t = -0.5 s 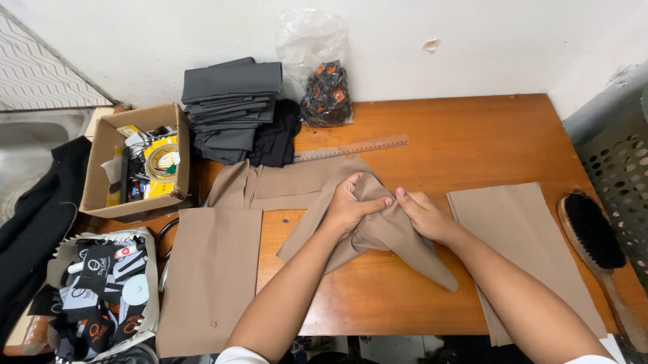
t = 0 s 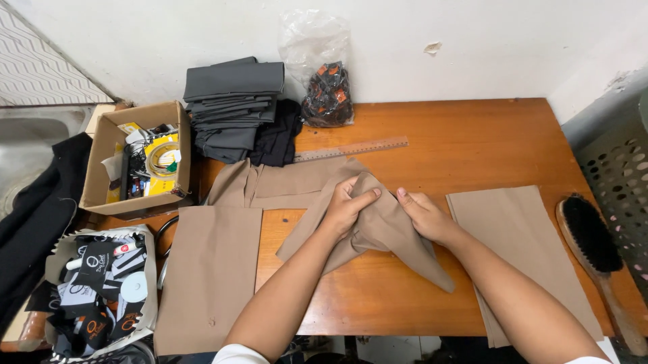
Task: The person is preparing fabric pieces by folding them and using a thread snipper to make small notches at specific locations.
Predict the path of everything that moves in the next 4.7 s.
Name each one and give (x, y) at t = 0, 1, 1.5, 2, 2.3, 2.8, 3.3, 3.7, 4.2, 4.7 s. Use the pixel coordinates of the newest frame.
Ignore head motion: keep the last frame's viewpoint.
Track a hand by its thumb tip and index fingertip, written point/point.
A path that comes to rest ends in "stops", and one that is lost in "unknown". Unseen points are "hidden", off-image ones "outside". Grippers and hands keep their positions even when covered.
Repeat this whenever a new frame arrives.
left hand: (382, 192)/(376, 187) (384, 194)/(381, 196) stops

